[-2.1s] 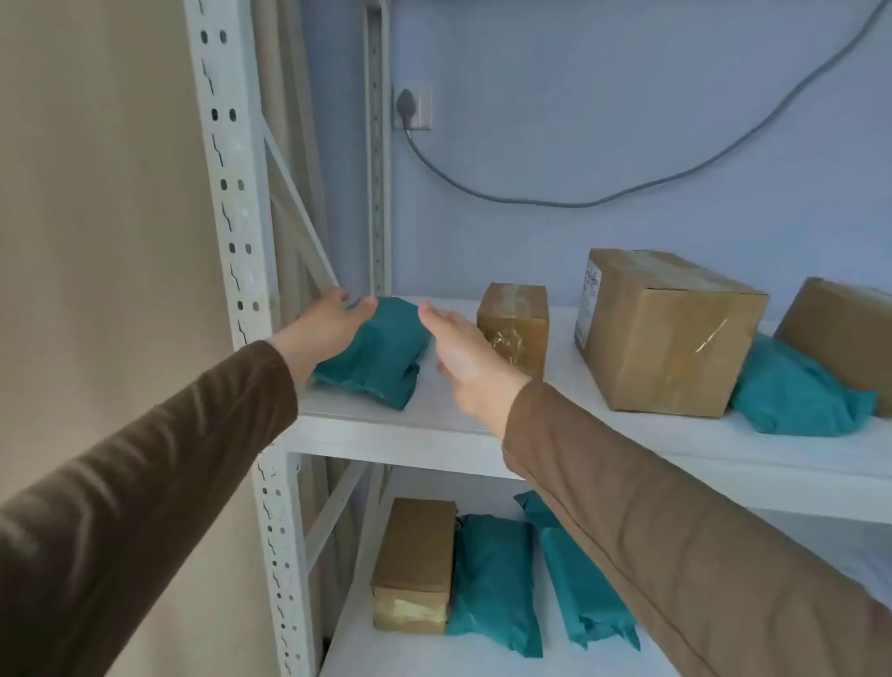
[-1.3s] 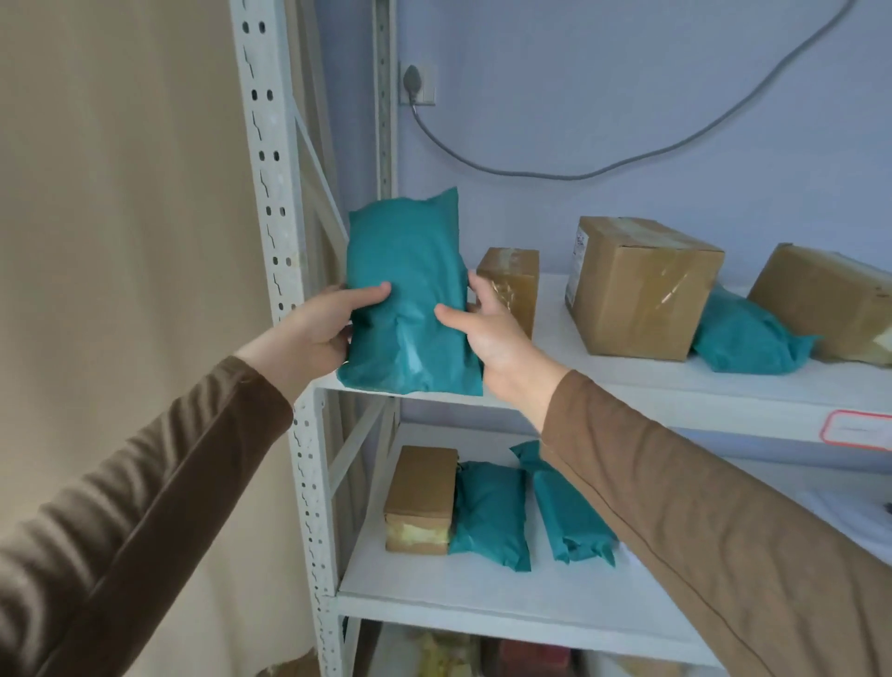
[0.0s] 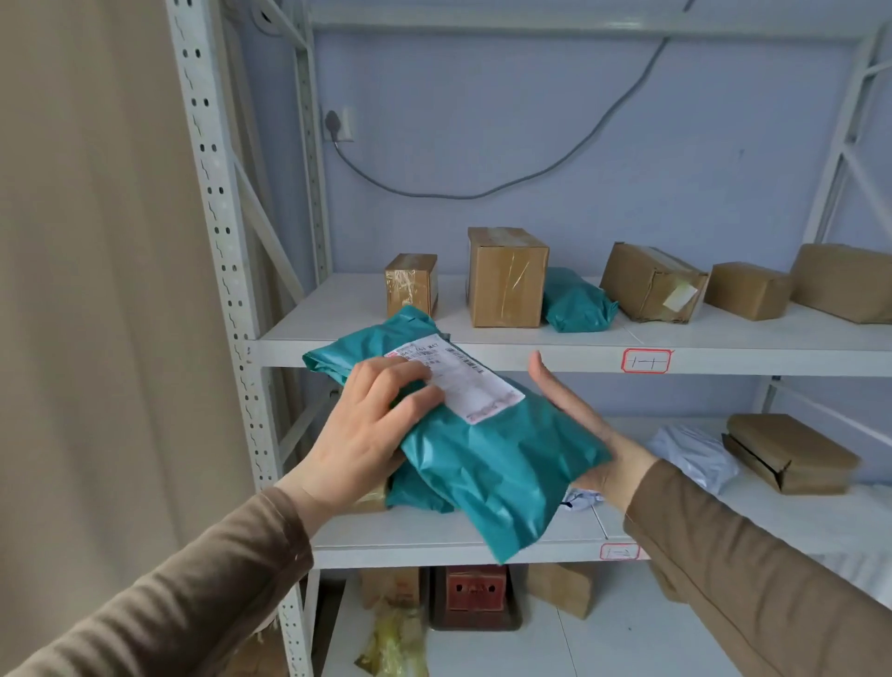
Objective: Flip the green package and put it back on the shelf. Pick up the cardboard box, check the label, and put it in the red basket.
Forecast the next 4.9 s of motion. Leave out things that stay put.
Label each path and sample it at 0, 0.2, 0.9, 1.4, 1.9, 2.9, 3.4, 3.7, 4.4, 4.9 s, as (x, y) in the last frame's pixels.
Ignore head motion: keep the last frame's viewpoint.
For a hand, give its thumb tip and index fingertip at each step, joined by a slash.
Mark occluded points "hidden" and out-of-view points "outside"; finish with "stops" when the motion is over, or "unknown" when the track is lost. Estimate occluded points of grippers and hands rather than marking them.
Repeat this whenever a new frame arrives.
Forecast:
teal mailer bag: (453, 426) (445, 421) (371, 324) (327, 291) (331, 296) stops
small taped cardboard box: (411, 283) (411, 283) (411, 283) (411, 283) (411, 283) (424, 266) (522, 313) (528, 337) (526, 327) (513, 351)
left hand: (432, 424)/(434, 381) (414, 432)/(416, 380) (366, 350)/(320, 328) (324, 290)/(295, 281) (323, 287)/(315, 274) (415, 265)/(410, 259) (505, 323)/(502, 292) (502, 334)/(502, 336) (540, 397)/(481, 325) (483, 357)/(501, 353)
right hand: (521, 354)/(467, 400) (467, 421)/(455, 396) (389, 336)/(404, 320) (344, 316)/(357, 279) (355, 293)/(353, 277) (441, 254)/(443, 258) (585, 324)/(529, 333) (550, 356)/(557, 319) (546, 410)/(576, 358) (596, 359)/(574, 367)

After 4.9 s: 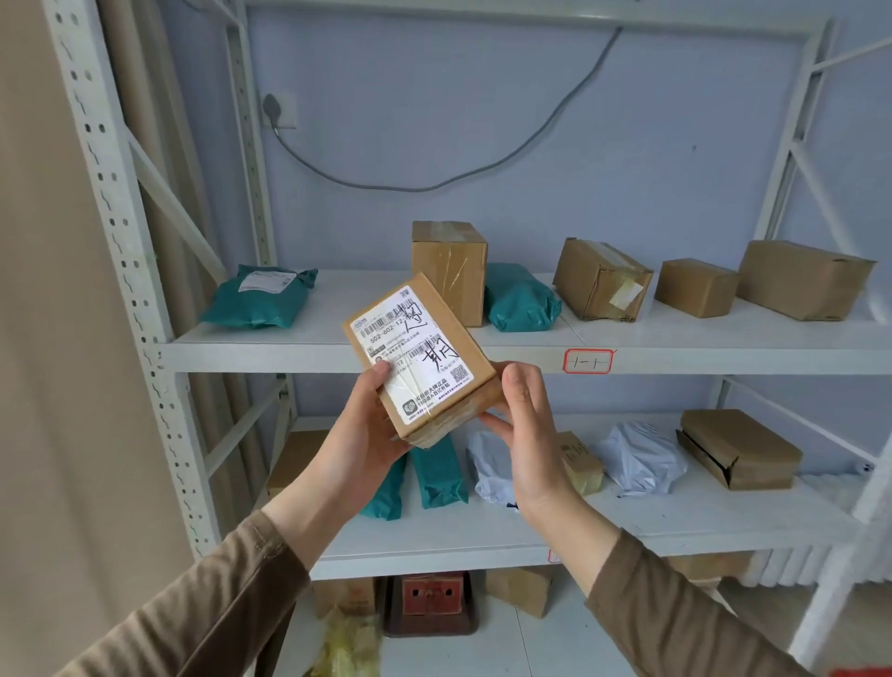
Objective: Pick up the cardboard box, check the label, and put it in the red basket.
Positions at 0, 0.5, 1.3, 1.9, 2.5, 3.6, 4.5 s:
small taped cardboard box: (422, 357) (494, 390) (787, 504) outside outside outside outside
left hand: (388, 365)/(416, 359) (460, 379)/(460, 388) (759, 495)/(742, 501) outside outside outside outside
right hand: (503, 367)/(487, 375) (533, 411)/(532, 398) (831, 536)/(830, 538) outside outside outside outside

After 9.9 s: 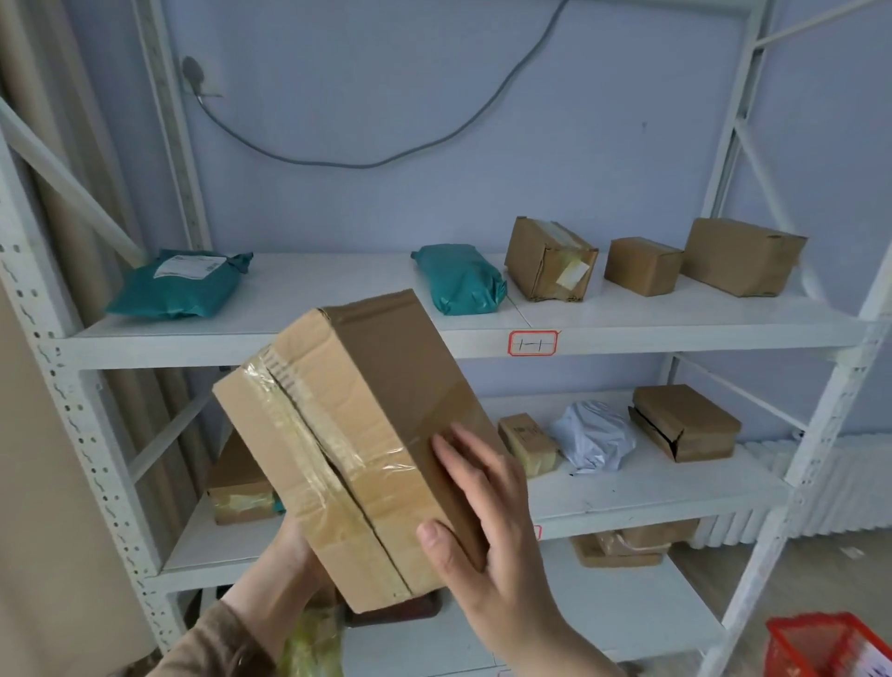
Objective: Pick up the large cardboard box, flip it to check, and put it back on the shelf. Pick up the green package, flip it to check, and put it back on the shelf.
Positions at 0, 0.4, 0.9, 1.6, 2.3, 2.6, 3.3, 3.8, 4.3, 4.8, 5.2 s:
large cardboard box: (365, 447) (409, 425) (409, 369) (324, 275) (289, 272) (276, 266) stops
long teal mailer bag: (460, 278) (460, 278) (460, 278) (460, 278) (460, 278) (460, 278) (456, 282) (480, 344) (500, 477) (555, 463) (549, 505)
left hand: (386, 479)/(376, 496) (343, 432)/(344, 399) (331, 372)/(348, 373) (261, 240)/(263, 244) (240, 226)/(229, 231) (308, 185)/(298, 157) (442, 290)/(447, 278) (449, 418)/(434, 314) (503, 503)/(493, 463) (587, 564)/(547, 455) (532, 501)/(522, 467)
right hand: (425, 513)/(437, 438) (488, 474)/(482, 437) (489, 353)/(466, 360) (378, 243)/(352, 265) (313, 227)/(324, 252) (373, 211)/(391, 210) (474, 282)/(477, 286) (521, 339)/(500, 343) (552, 512)/(551, 461) (557, 481)/(559, 449) (589, 478)/(552, 486)

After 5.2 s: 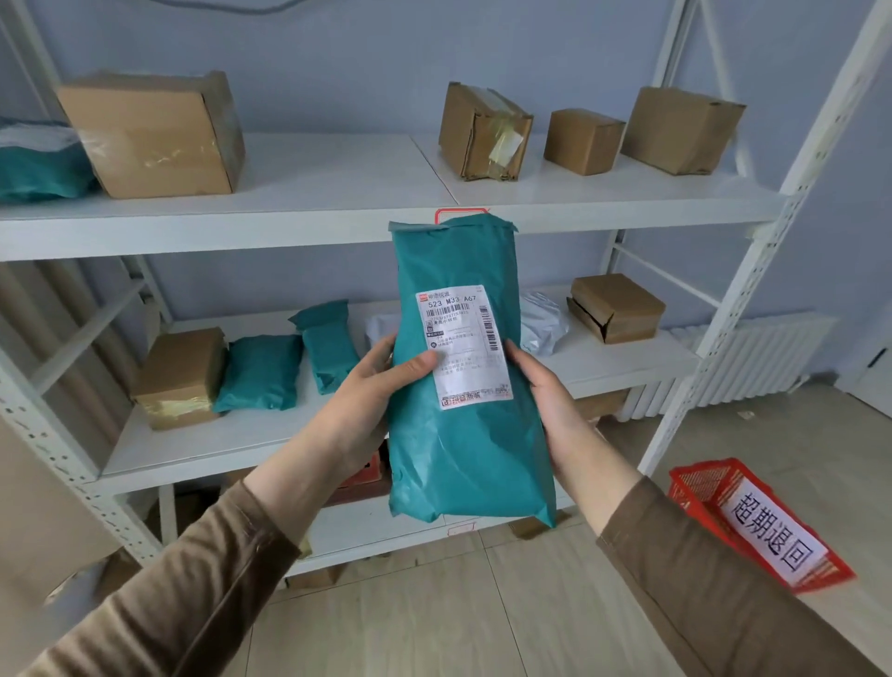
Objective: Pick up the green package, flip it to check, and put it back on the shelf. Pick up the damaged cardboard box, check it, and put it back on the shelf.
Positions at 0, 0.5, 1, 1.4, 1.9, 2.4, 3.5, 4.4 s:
long teal mailer bag: (466, 370) (435, 271) (343, 151) (312, 159) stops
damaged cardboard box: (484, 131) (484, 131) (484, 131) (484, 131) (484, 131) (497, 119) (618, 144) (645, 212)
left hand: (438, 359)/(435, 334) (410, 281)/(386, 256) (322, 154)/(313, 123) (299, 148)/(269, 121) (472, 82)/(450, 86) (499, 108)/(498, 119) (584, 144)/(595, 151) (663, 215)/(609, 208)
right hand: (501, 340)/(468, 352) (486, 286)/(493, 276) (357, 164)/(360, 152) (339, 149)/(344, 152) (514, 84)/(523, 75) (523, 112)/(509, 127) (740, 117)/(683, 113) (669, 271)/(743, 184)

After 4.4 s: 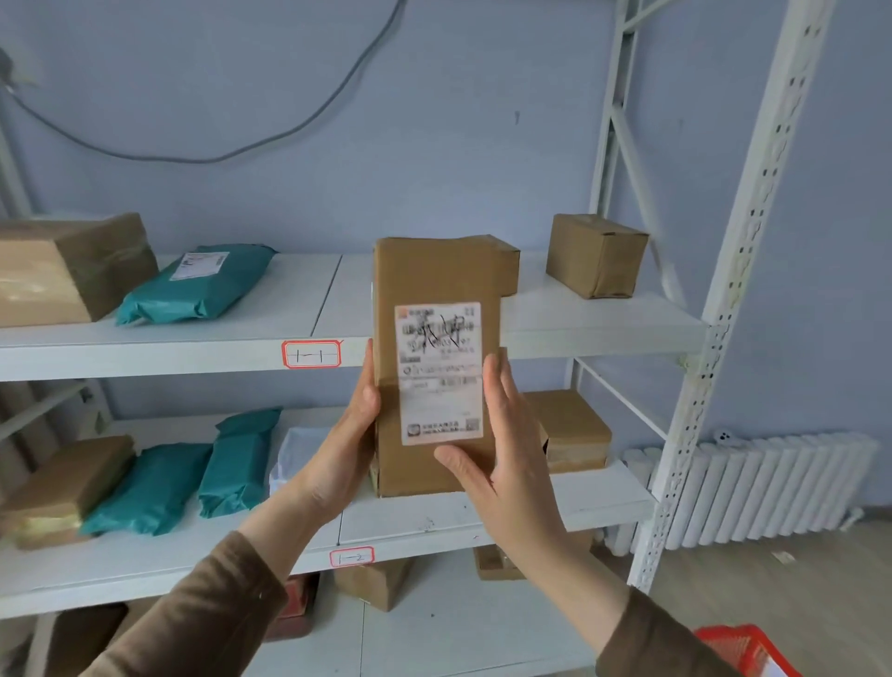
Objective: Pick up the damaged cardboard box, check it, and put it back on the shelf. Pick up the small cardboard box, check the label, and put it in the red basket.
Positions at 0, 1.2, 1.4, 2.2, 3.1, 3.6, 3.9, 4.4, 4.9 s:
damaged cardboard box: (436, 366) (331, 262) (318, 270) (308, 269) stops
small plain cardboard box: (505, 264) (505, 264) (505, 264) (505, 264) (482, 219) (449, 329) (451, 349) (430, 370) (447, 365)
left hand: (394, 385)/(405, 358) (305, 241)/(316, 256) (289, 239)/(303, 254) (434, 220)/(423, 213) (458, 237)/(456, 224) (433, 342)/(431, 335) (407, 331)/(450, 348) (389, 365)/(434, 360) (414, 370)/(444, 369)
right hand: (439, 442)/(495, 352) (329, 243)/(337, 266) (314, 239)/(316, 262) (455, 216)/(474, 206) (501, 230)/(507, 241) (483, 338)/(484, 329) (494, 329)/(479, 322) (450, 400)/(447, 365) (478, 390)/(497, 349)

